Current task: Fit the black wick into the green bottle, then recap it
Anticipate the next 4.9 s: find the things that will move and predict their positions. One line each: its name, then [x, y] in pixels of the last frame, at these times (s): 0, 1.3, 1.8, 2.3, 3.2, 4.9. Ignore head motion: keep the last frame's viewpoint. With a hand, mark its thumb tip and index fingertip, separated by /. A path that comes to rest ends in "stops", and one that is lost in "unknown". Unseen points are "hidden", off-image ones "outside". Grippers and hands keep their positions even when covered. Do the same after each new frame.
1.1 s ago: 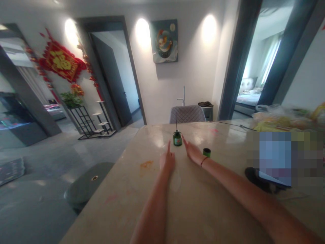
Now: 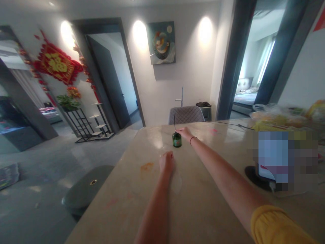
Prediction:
green glass bottle: [177, 140] [177, 140] [177, 140] [177, 140] [177, 140] [176, 152]
green bottle cap: [209, 154] [209, 154] [209, 154] [196, 145] [176, 130] [176, 141]
thin black wick: [175, 123] [196, 140] [194, 156] stops
white wick stick: hidden [197, 140] [198, 158] stops
left hand: [171, 159]/[173, 161] [174, 158]/[174, 162] [173, 157]/[173, 161] [173, 158]/[173, 162] [173, 157]/[172, 162] [181, 158]/[175, 151]
right hand: [175, 131]/[176, 132] [190, 135]/[193, 136] [193, 152]/[197, 149] unknown

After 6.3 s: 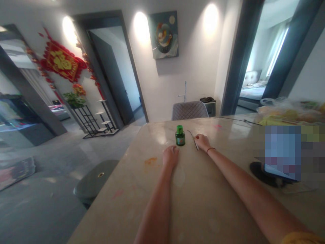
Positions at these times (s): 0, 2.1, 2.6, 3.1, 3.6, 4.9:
green glass bottle: [180, 139] [184, 150] [188, 151] [188, 142] [182, 148] [178, 153]
green bottle cap: [180, 129] [184, 137] [188, 138] [191, 128] [189, 137] [186, 140]
thin black wick: [194, 140] [196, 147] [196, 147] hidden hidden hidden
left hand: [178, 148]/[177, 149] [182, 147]/[175, 143] [171, 139]/[175, 142] [199, 144]/[188, 129] [193, 149]/[185, 143] [191, 154]/[184, 150]
right hand: [194, 138]/[195, 141] [180, 141]/[182, 137] [185, 142]/[186, 138] [187, 128]/[191, 127] [188, 129]/[192, 136] [186, 140]/[183, 129]

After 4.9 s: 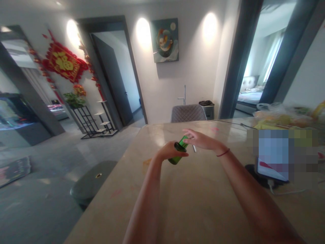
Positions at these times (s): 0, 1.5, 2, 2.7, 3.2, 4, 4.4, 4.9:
right hand: [184, 142]/[181, 131] [185, 138]/[186, 134] [184, 138]/[183, 136] [183, 138]/[182, 132] [184, 137]/[183, 134] [184, 138]/[185, 139] [184, 137]/[183, 132] [187, 141]/[185, 130]

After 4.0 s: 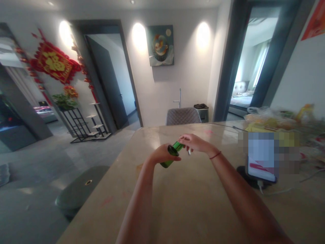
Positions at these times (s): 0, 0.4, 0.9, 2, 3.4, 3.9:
right hand: [179, 141]/[179, 143] [178, 141]/[177, 135] [181, 144]/[180, 134] [183, 144]/[181, 139] [184, 142]/[182, 142] [182, 142]/[181, 138]

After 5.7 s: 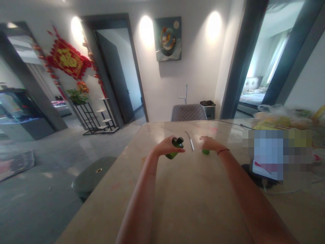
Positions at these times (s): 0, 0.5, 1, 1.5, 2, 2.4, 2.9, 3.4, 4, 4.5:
green glass bottle: [174, 148] [177, 138] [180, 139] [182, 147] [182, 148] stops
white wick stick: [192, 144] [192, 144] [192, 144] [192, 144] [192, 144] [192, 144] [194, 143] [192, 148] [203, 168] [218, 175]
left hand: [185, 151]/[180, 143] [182, 136]/[178, 131] [186, 141]/[178, 133] [190, 149]/[178, 143] [187, 154]/[179, 144] [182, 157]/[178, 147] stops
right hand: [197, 148]/[196, 141] [179, 147]/[176, 142] [180, 147]/[178, 140] [183, 156]/[181, 148] [184, 157]/[181, 149] [184, 160]/[181, 149] [195, 150]/[190, 147] [197, 151]/[195, 150] [186, 141]/[185, 141] [207, 167]/[207, 164]

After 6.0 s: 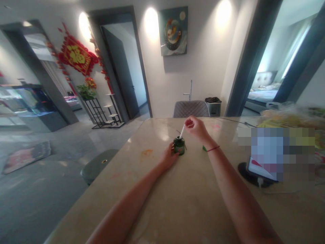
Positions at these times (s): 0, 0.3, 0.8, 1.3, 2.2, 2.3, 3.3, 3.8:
thin black wick: [184, 140] [184, 140] [184, 140] [184, 140] [188, 126] [186, 123] [182, 131] [187, 129]
white wick stick: [182, 131] [179, 135] stops
right hand: [186, 127]/[185, 126] [181, 134]/[179, 133] [182, 133]/[181, 133] [189, 147]/[189, 147] [198, 113]/[196, 114] [201, 108]/[199, 109] [185, 124]/[185, 129] [181, 137]/[183, 135]

